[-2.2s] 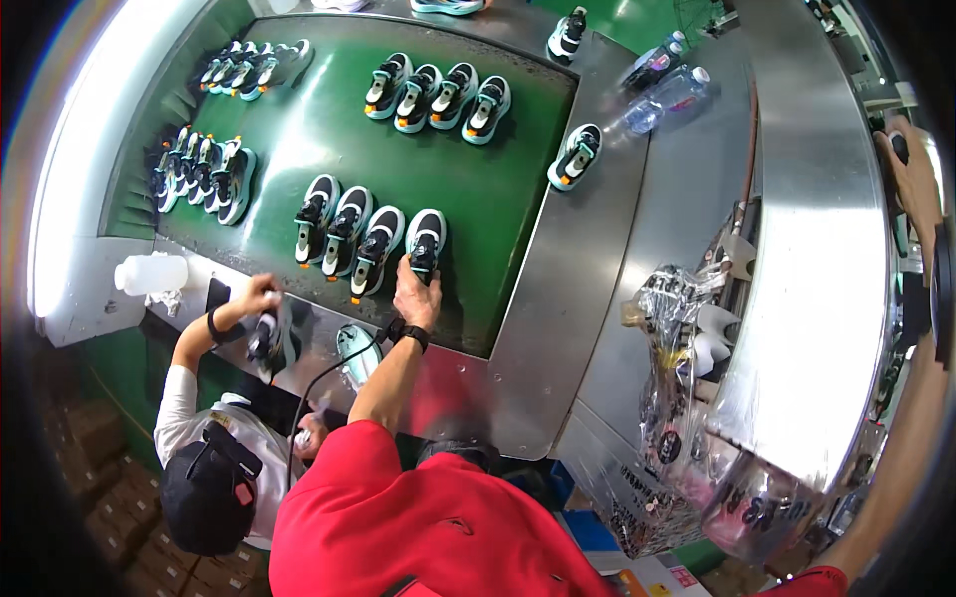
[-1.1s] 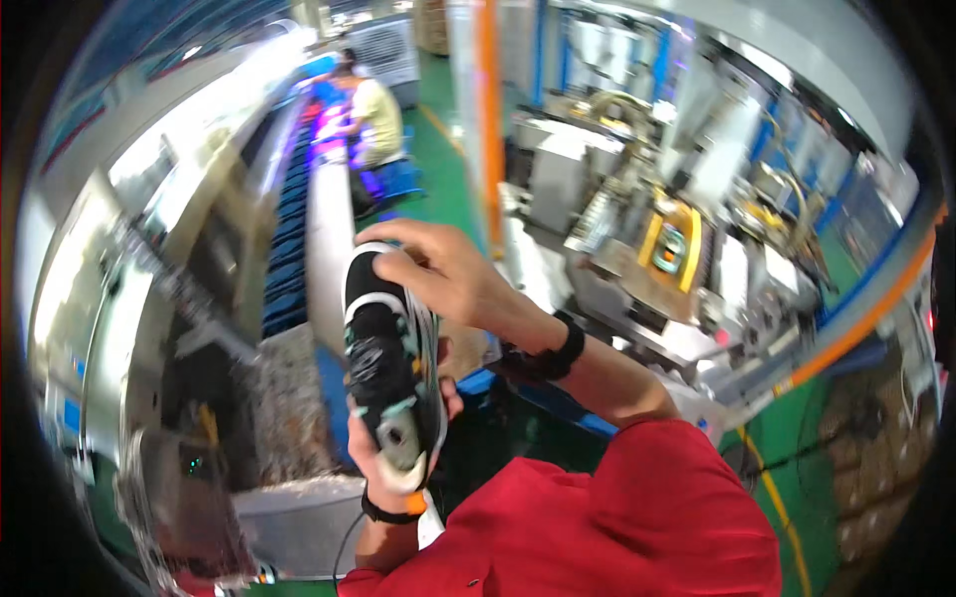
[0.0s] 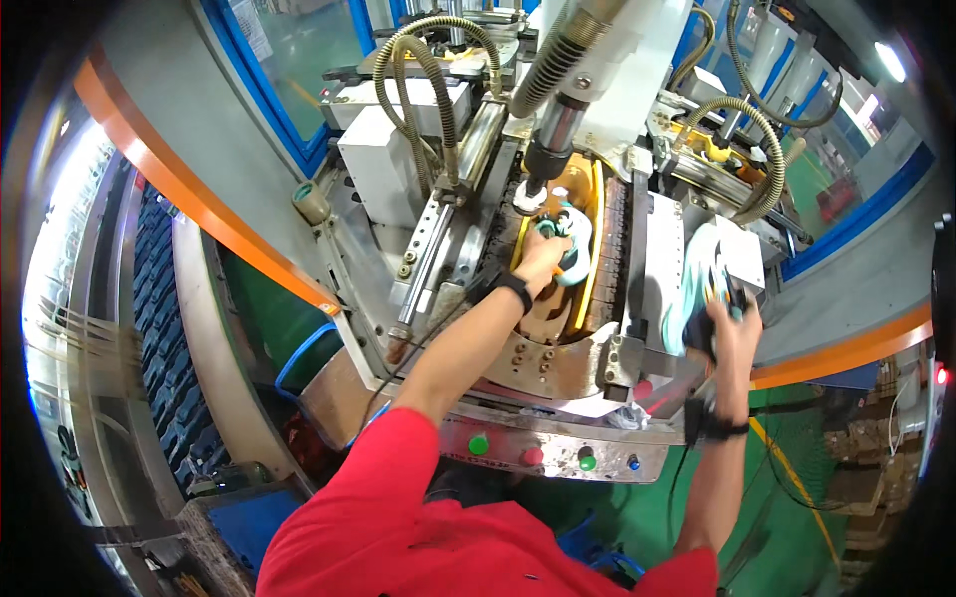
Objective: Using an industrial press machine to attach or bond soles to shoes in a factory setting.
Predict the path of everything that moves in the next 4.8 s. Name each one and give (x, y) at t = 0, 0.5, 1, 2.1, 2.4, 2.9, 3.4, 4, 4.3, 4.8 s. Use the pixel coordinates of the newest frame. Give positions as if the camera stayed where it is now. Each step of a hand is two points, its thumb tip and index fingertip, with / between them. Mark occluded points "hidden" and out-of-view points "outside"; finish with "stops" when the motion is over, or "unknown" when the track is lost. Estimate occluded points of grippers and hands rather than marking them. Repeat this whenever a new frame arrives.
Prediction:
black and teal sneaker: (702, 294) (565, 253) (560, 254) hidden hidden hidden hidden hidden hidden hidden
black and teal sneaker: (566, 243) (352, 409) (365, 506) outside outside outside outside stops
black and teal sneaker: hidden hidden hidden hidden hidden hidden hidden outside (553, 465) (733, 435)
black and teal sneaker: hidden hidden hidden hidden hidden hidden hidden (610, 354) (610, 354) (567, 227)
left hand: (570, 247)/(559, 240) (354, 445)/(348, 415) (377, 521)/(374, 509) outside outside outside outside outside/(290, 580) (532, 497)/(510, 436) (578, 249)/(546, 230)
right hand: (713, 308)/(727, 297) (572, 220)/(587, 211) (463, 414)/(458, 409) unknown

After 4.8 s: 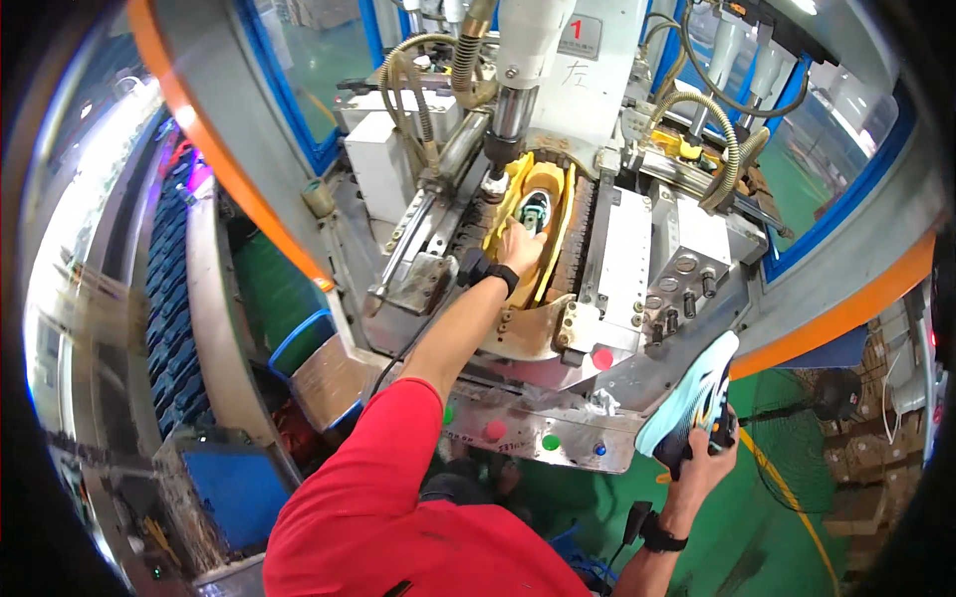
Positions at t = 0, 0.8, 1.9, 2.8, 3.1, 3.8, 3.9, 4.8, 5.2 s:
black and teal sneaker: (692, 403) (540, 234) (513, 211) hidden hidden hidden hidden hidden hidden
black and teal sneaker: (532, 218) (320, 334) (328, 436) (332, 548) outside outside outside hidden hidden
black and teal sneaker: hidden hidden hidden hidden hidden hidden hidden (144, 482) (375, 370)
left hand: (542, 238)/(514, 222) (324, 388)/(328, 365) (326, 462)/(332, 454) (358, 541)/(356, 534) (358, 591)/(369, 595) outside outside (163, 556)/(151, 501) (356, 409)/(357, 365)
right hand: (698, 430)/(722, 405) (538, 212)/(558, 208) (549, 64)/(595, 41) unknown

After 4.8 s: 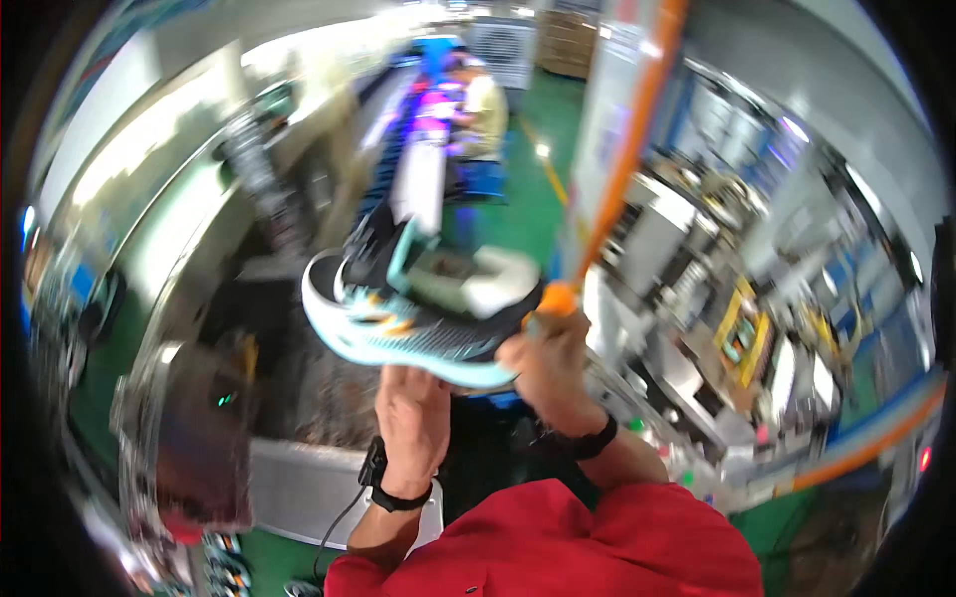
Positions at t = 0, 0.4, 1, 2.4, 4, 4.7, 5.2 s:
black and teal sneaker: (426, 306) (720, 353) (793, 436) (731, 335) hidden hidden hidden
black and teal sneaker: (739, 337) (739, 337) (728, 327) (615, 386) (422, 549) (249, 530) (222, 526)
black and teal sneaker: hidden hidden hidden hidden (95, 314) (98, 304) (138, 225)
left hand: (408, 403)/(424, 331) (721, 365)/(710, 346) (731, 344)/(720, 320) (606, 394)/(603, 391) (424, 547)/(422, 547) (247, 528)/(249, 537) (233, 525)/(227, 539)
right hand: (484, 346)/(495, 297) (731, 392)/(748, 359) (797, 446)/(807, 441) (619, 414)/(621, 406) (701, 209)/(701, 194) (91, 308)/(76, 304) (142, 221)/(129, 199)

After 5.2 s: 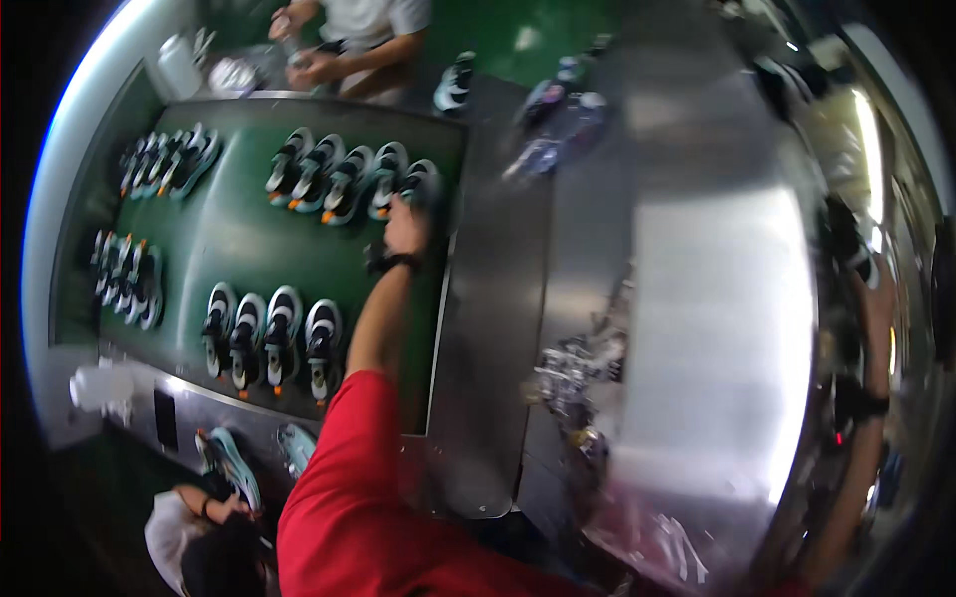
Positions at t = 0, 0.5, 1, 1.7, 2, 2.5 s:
black and teal sneaker: (851, 246) (868, 457) outside outside outside outside
left hand: (421, 211)/(396, 193) (561, 552)/(573, 539) outside outside outside outside
right hand: (858, 267)/(877, 244) (883, 507)/(894, 483) outside outside outside outside

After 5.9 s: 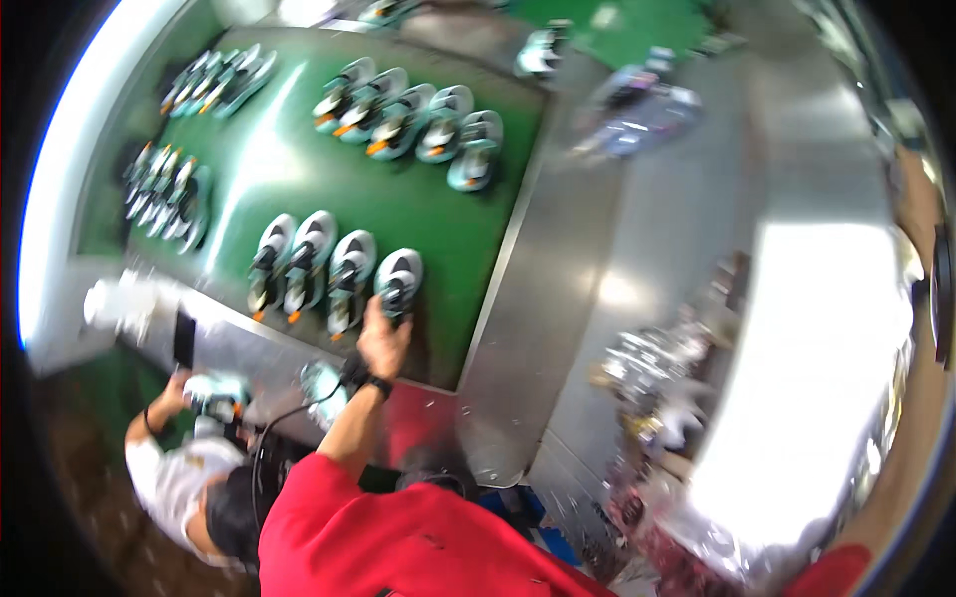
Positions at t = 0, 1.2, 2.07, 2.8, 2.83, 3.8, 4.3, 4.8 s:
black and teal sneaker: hidden outside outside outside outside outside outside (443, 523)
black and teal sneaker: (396, 287) hidden hidden hidden hidden hidden hidden (367, 290)
left hand: (398, 323)/(369, 299) outside outside outside outside outside outside (437, 476)/(421, 461)
right hand: (889, 174)/(890, 152) outside outside outside outside outside outside outside

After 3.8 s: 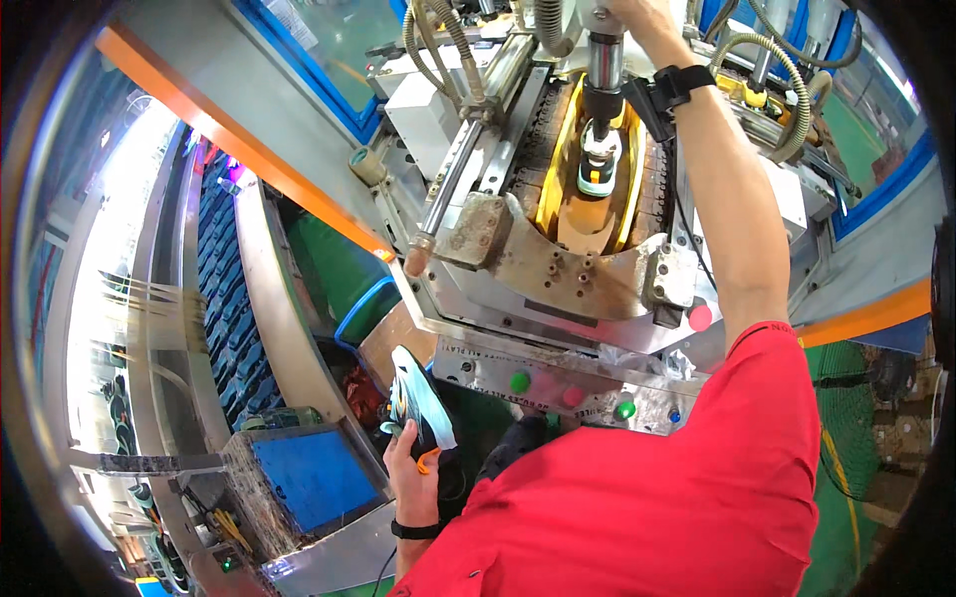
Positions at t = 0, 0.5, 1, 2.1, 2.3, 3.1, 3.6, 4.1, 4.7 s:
black and teal sneaker: (418, 406) (405, 494) (413, 590) outside hidden hidden hidden hidden hidden
black and teal sneaker: hidden hidden hidden hidden hidden (597, 211) (599, 161) (512, 256) (392, 358)
black and teal sneaker: hidden hidden hidden (175, 574) (159, 582) (548, 337) (751, 295) (615, 177) (592, 173)
left hand: (411, 424)/(413, 417) (423, 490)/(424, 482) (427, 567)/(436, 569) (364, 572)/(363, 567) (326, 571)/(321, 552) (511, 346)/(503, 302) (614, 182)/(587, 165) (502, 291)/(505, 275) (387, 394)/(388, 379)
right hand: outside outside (252, 161)/(240, 147) (177, 584)/(164, 584) unknown

